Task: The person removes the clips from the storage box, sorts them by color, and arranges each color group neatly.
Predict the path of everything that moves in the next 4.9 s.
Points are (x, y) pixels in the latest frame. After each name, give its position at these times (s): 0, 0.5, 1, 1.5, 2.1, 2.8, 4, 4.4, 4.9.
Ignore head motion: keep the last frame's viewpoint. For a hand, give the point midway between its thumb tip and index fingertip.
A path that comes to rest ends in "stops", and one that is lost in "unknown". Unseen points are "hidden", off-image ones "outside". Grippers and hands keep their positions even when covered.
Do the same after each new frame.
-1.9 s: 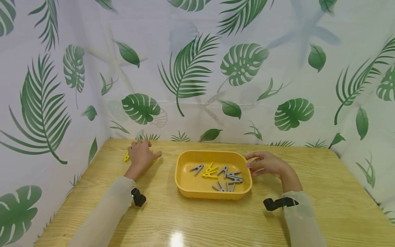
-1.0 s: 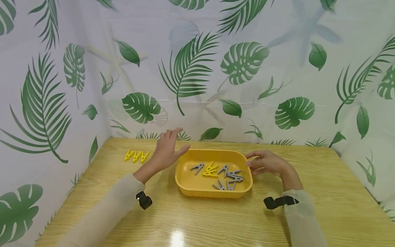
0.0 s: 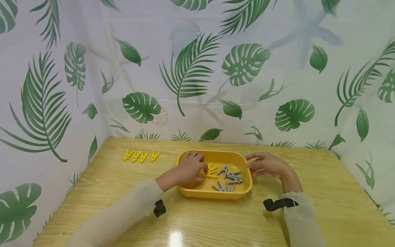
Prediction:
yellow clip: (210, 176) (211, 175) (212, 177) (209, 172) (192, 148) (169, 152) (162, 158) stops
left hand: (211, 173) (211, 172) (211, 174) (211, 169) (193, 152) (174, 154) (169, 160) (170, 161) (174, 157)

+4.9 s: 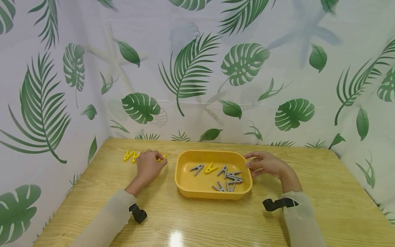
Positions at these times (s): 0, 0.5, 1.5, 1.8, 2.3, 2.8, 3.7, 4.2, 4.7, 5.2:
yellow clip: (210, 169) (210, 169) (210, 169) (210, 169) (212, 169) (213, 168) (214, 170) (214, 171) (207, 160) (189, 147)
left hand: (174, 158) (184, 154) (210, 160) (214, 163) (215, 165) (215, 164) (213, 169) (215, 172) (209, 162) (194, 151)

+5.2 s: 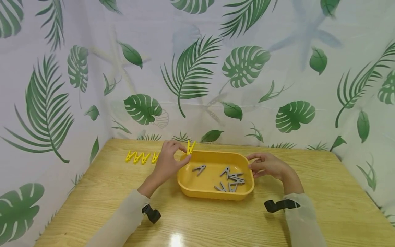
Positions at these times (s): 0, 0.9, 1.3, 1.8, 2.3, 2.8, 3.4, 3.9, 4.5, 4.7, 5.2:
yellow clip: (190, 148) (168, 159) (169, 162) stops
left hand: (195, 152) (175, 162) (176, 164) (177, 164) (177, 161) (183, 154) (190, 148) (205, 152) (223, 174) (227, 179) (229, 185)

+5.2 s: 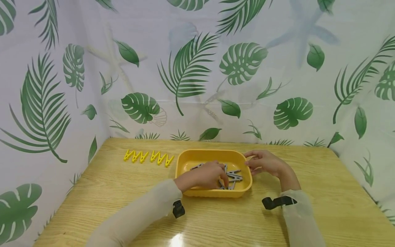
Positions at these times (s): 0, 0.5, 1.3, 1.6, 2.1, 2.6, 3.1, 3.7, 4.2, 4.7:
gray clip: (222, 187) (220, 186) (217, 175) (211, 166) (182, 151) (146, 158) (121, 159) (120, 168) stops
left hand: (228, 183) (224, 182) (222, 172) (216, 163) (189, 151) (155, 156) (135, 157) (132, 167) (130, 169) (131, 165)

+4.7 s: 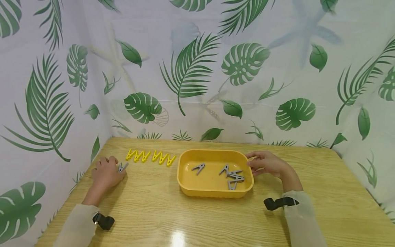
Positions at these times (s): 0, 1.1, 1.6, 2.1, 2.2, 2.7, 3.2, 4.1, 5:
left hand: (133, 164) (142, 154) (160, 145) (178, 145) (181, 145) (194, 152) (206, 158) (208, 166) (210, 168)

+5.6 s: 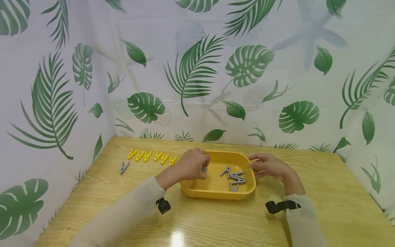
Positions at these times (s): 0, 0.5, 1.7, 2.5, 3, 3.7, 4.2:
gray clip: (204, 169) (195, 158) (131, 162) (132, 167) (133, 168) (131, 171) (131, 171)
left hand: (210, 166) (200, 157) (144, 159) (140, 168) (143, 166) (162, 152) (202, 150)

